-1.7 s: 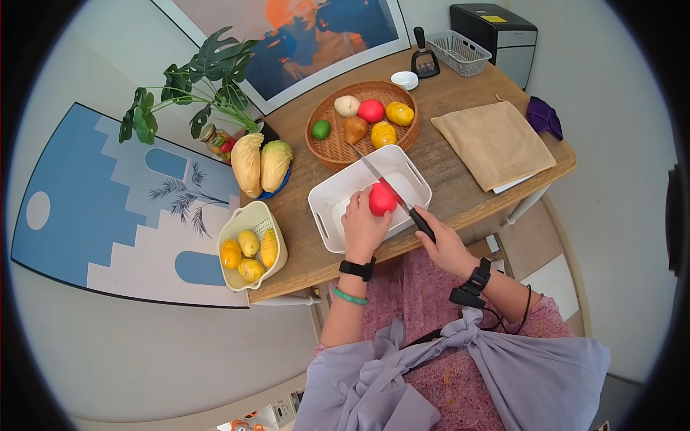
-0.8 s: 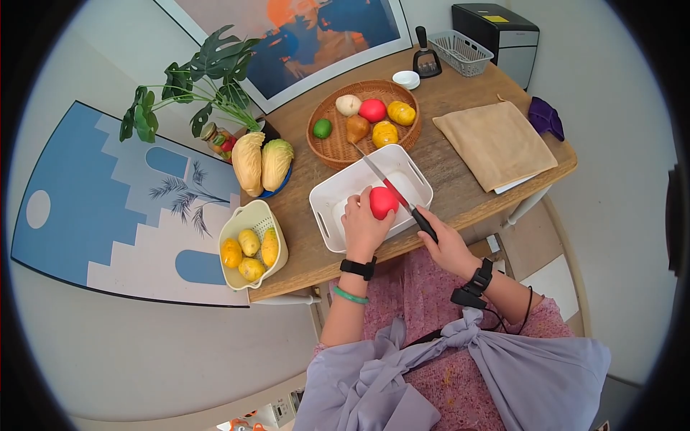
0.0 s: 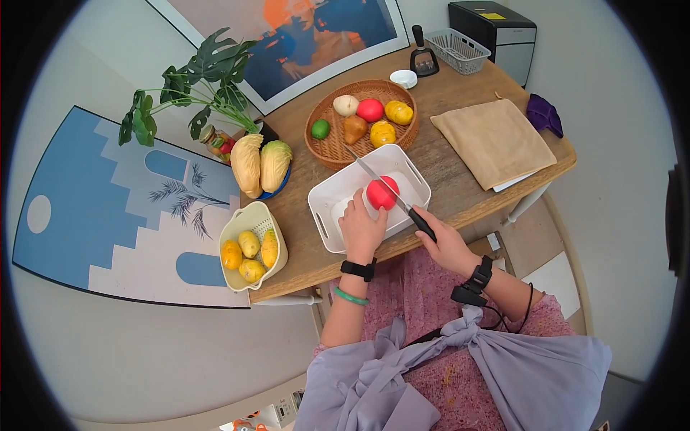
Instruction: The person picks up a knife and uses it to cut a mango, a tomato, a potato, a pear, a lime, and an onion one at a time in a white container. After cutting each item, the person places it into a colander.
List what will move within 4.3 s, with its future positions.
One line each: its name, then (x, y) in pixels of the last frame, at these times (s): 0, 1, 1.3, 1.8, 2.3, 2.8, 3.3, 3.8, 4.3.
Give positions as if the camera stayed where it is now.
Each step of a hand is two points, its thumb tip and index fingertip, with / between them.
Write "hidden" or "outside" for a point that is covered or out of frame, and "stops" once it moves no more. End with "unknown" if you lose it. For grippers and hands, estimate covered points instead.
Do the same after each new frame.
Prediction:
black-handled kitchen knife: (392, 194) (393, 193) (391, 193) (394, 190) (396, 190) (400, 184) (408, 178) (391, 189) (390, 193)
left hand: (383, 209)/(361, 191) (373, 211)/(361, 201) (371, 212)/(361, 205) (374, 209)/(361, 197) (379, 210)/(367, 184) (379, 210)/(368, 183) (379, 207)/(389, 183) (387, 212)/(363, 195) (373, 218)/(357, 203)

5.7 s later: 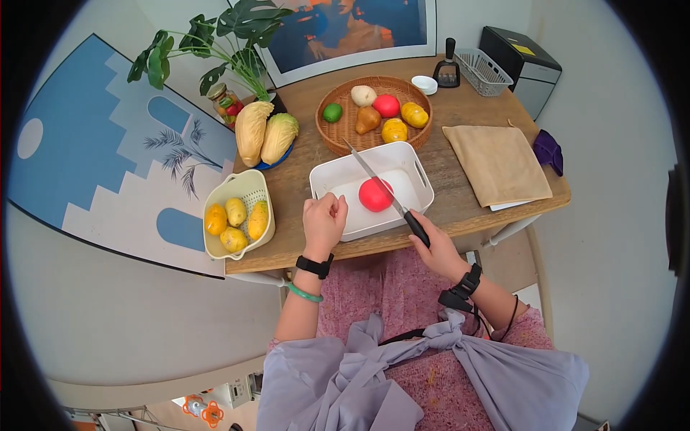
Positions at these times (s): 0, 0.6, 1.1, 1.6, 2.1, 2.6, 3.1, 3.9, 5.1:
black-handled kitchen knife: (390, 196) (387, 192) (390, 190) (391, 187) (384, 189) (389, 185) (386, 191) (401, 182) (392, 183)
left hand: (343, 199)/(336, 213) (342, 199)/(334, 214) (341, 197)/(333, 213) (340, 196)/(334, 214) (341, 197)/(335, 213) (359, 202)/(354, 195) (360, 204)/(353, 204) (375, 205)/(369, 182) (371, 201)/(357, 182)
right hand: (413, 237)/(414, 210) (429, 222)/(419, 195) (419, 227)/(414, 199) (417, 227)/(414, 198) (412, 227)/(408, 199) (415, 225)/(413, 196) (411, 227)/(407, 199) (422, 226)/(423, 198) (413, 226)/(413, 197)

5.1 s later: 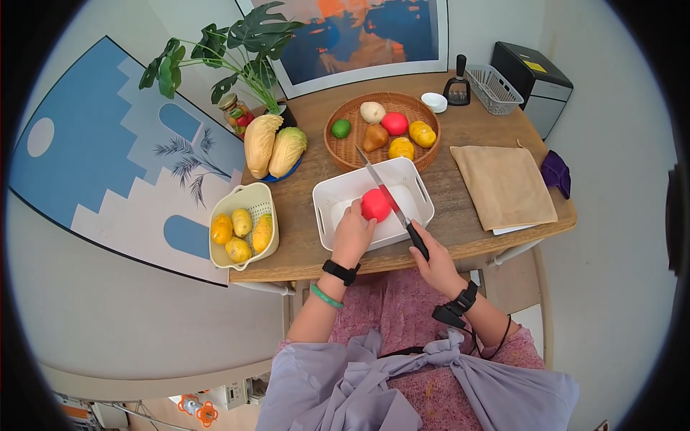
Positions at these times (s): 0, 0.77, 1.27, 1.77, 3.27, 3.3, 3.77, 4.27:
left hand: (374, 221)/(361, 201) (352, 218)/(347, 220) (350, 218)/(343, 228) unknown

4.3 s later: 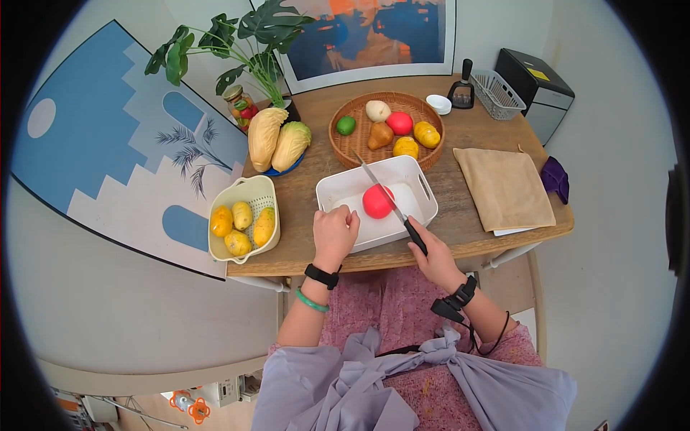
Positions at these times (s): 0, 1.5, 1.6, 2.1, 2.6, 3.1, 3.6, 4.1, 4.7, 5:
black-handled kitchen knife: (392, 205) (415, 196) (414, 197) (407, 206) (397, 208) (403, 203) (427, 192) (455, 176) stops
red tomato: (378, 200) (381, 206) (379, 206) (375, 207) (369, 204) (372, 199) (379, 209) (242, 202) (257, 201) (257, 201)
right hand: (412, 245)/(412, 217) (426, 241)/(432, 213) (426, 242)/(432, 215) (421, 247)/(427, 218) (413, 250)/(415, 222) (419, 247)/(423, 219) (441, 239)/(446, 209) (461, 221)/(467, 197) stops

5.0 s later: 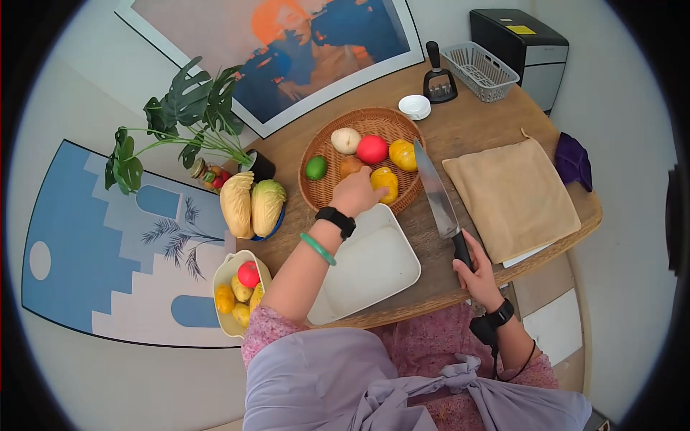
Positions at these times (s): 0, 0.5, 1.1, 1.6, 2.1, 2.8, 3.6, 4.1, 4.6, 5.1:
black-handled kitchen knife: (443, 209) (442, 209) (444, 212) (449, 221) (441, 238) (374, 266) stops
yellow potato: (384, 185) (385, 180) (355, 264) (361, 271) (355, 270) (351, 272) (362, 272) stops
left hand: (386, 191)/(365, 174) (396, 193)/(374, 167) (365, 279)/(349, 242) (369, 283)/(350, 259) (358, 278)/(348, 259) (348, 278)/(340, 262) (362, 289)/(345, 266) (363, 290)/(345, 272) stops
right hand: (455, 264)/(461, 230) (454, 264)/(460, 232) (455, 258)/(453, 245) (460, 250)/(455, 245) (445, 276)/(447, 269) (398, 304)/(412, 296) (399, 305)/(411, 297) (399, 306)/(412, 300) stops

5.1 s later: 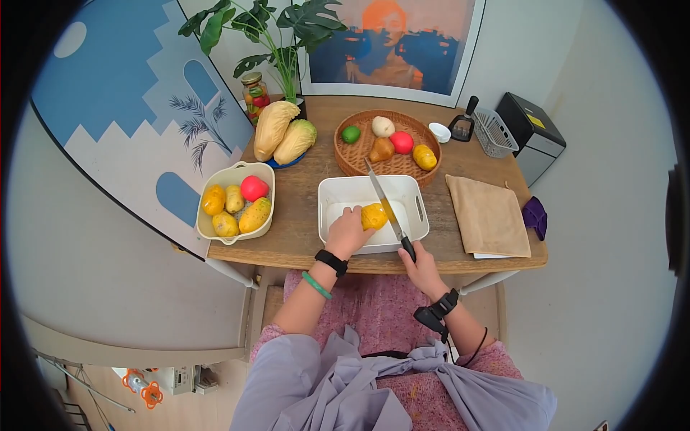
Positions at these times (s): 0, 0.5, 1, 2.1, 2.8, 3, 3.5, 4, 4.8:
left hand: (373, 231)/(359, 214) (374, 230)/(361, 210) (371, 226)/(364, 209) (360, 210)/(358, 196) (321, 208)/(314, 189) (321, 208)/(315, 189) (321, 209)/(316, 190) (320, 210)/(317, 190) (381, 213)/(369, 192)

